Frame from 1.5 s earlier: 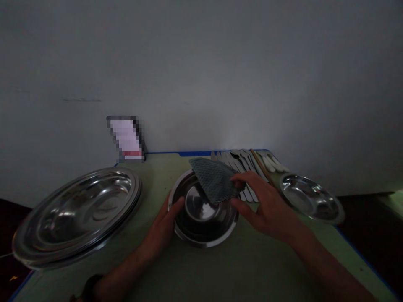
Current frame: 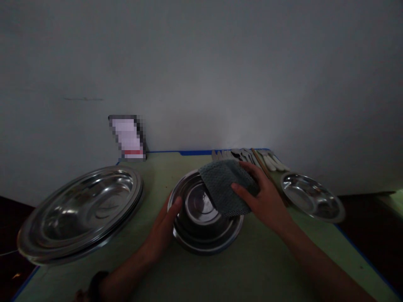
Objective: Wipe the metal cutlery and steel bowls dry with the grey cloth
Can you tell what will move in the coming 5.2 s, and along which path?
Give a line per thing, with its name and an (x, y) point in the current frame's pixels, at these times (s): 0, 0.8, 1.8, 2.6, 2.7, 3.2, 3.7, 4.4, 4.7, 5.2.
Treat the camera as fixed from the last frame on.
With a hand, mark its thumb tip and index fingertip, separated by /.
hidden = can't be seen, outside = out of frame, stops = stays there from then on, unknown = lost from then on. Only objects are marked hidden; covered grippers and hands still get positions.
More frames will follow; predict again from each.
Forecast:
small round steel bowl: (205, 211) (206, 211) (201, 205) (193, 169) (195, 164) (205, 101) (206, 155) (199, 161) (198, 158) (199, 158)
grey cloth: (227, 186) (228, 193) (217, 176) (211, 133) (215, 129) (219, 126) (222, 118) (220, 138) (215, 135) (223, 140)
left hand: (180, 195)/(187, 188) (180, 195)/(187, 187) (188, 205)/(188, 181) (191, 143)/(203, 128) (192, 134)/(203, 122) (190, 98)/(173, 76) (199, 135)/(209, 135) (191, 127)/(201, 130) (187, 124)/(197, 135) (191, 127)/(200, 132)
right hand: (234, 183)/(240, 164) (234, 184)/(230, 175) (216, 180)/(216, 173) (211, 135)/(214, 130) (210, 129)/(219, 128) (214, 123)/(216, 114) (225, 129)/(219, 119) (224, 126)/(222, 118) (218, 125)/(211, 121) (221, 121)/(222, 115)

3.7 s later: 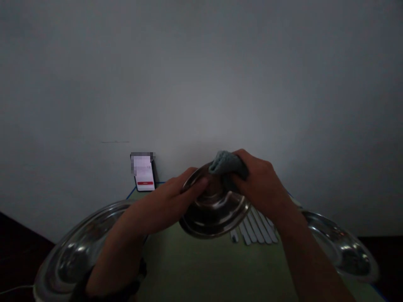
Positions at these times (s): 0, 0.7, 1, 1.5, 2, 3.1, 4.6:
small round steel bowl: (214, 200) (208, 204) (207, 201) (208, 200) (206, 202) (212, 149) (208, 179)
grey cloth: (227, 165) (227, 180) (221, 180) (229, 182) (216, 180) (224, 172) (236, 170)
left hand: (208, 186)/(216, 181) (201, 174)/(210, 173) (198, 170)/(206, 176) (201, 174)/(209, 175) (197, 174)/(205, 174) unknown
right hand: (230, 174)/(224, 166) (229, 170)/(227, 162) (224, 172)/(218, 167) (226, 166)/(228, 160) (223, 173)/(219, 153) (221, 162)/(222, 160) (228, 166)/(227, 159)

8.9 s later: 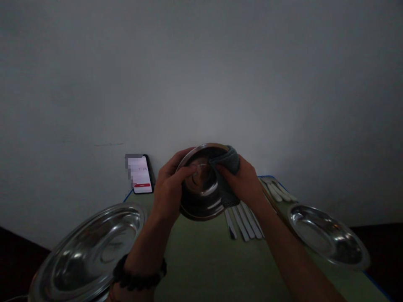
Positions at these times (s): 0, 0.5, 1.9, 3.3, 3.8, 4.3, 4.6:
small round steel bowl: (205, 181) (205, 181) (193, 165) (205, 181) stops
grey cloth: (227, 169) (227, 170) (214, 175) (230, 168) stops
left hand: (198, 166)/(199, 151) (198, 165)/(199, 150) (177, 158)/(171, 146) (195, 163)/(200, 154) stops
right hand: (219, 165)/(223, 157) (220, 165)/(223, 158) (211, 170)/(210, 163) (224, 167)/(223, 156) stops

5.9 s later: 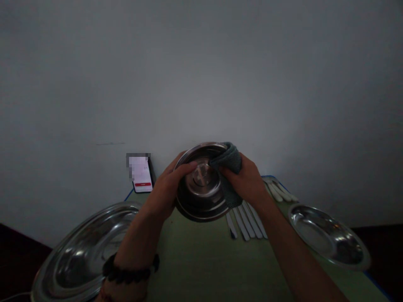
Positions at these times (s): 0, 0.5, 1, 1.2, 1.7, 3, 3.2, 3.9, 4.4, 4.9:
small round steel bowl: (205, 181) (209, 164) (204, 186) (205, 186) (206, 188) (210, 190) (210, 187) (210, 193) (204, 171) (204, 176)
grey cloth: (229, 168) (227, 169) (232, 166) (235, 165) (239, 164) (238, 168) (239, 166) (236, 169) (241, 160) (235, 167)
left hand: (197, 164)/(199, 154) (193, 164)/(185, 148) (198, 165)/(204, 152) (196, 160)/(206, 148) (197, 160)/(208, 146) (194, 163)/(205, 155) (194, 163)/(204, 156) (196, 164)/(207, 157) (181, 153)/(188, 144) (192, 165)/(192, 148)
right hand: (223, 167)/(223, 157) (223, 163)/(224, 159) (225, 166)/(224, 159) (228, 164)/(226, 156) (231, 163)/(230, 156) (229, 163)/(228, 157) (231, 163)/(230, 158) (228, 165)/(228, 161) (235, 157)/(234, 149) (230, 165)/(229, 156)

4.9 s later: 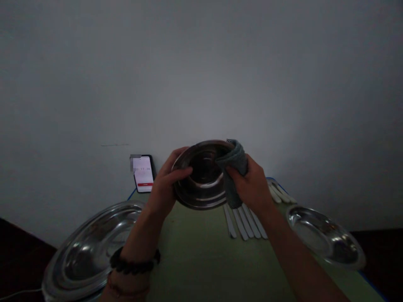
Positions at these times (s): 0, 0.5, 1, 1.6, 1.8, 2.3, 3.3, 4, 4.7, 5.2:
small round steel bowl: (203, 174) (206, 164) (206, 175) (206, 175) (205, 174) (215, 196) (202, 181) (200, 174) (210, 187) (208, 162)
grey cloth: (233, 167) (236, 163) (233, 167) (232, 168) (233, 164) (226, 168) (224, 169) (229, 167) (228, 164) (227, 170)
left hand: (192, 164)/(193, 148) (186, 162)/(188, 155) (192, 160)/(193, 156) (191, 163)/(191, 159) (190, 164)/(191, 159) (203, 176)/(204, 171) (192, 170)/(192, 176) (193, 171)/(194, 176) (202, 183)/(202, 189) (198, 164)/(198, 154)
right hand: (229, 165)/(228, 157) (230, 161)/(229, 155) (229, 164)/(228, 156) (228, 165)/(227, 157) (230, 165)/(229, 156) (228, 173)/(225, 167) (222, 172)/(221, 167) (221, 165)/(220, 166) (227, 171)/(229, 157) (224, 168)/(226, 165)

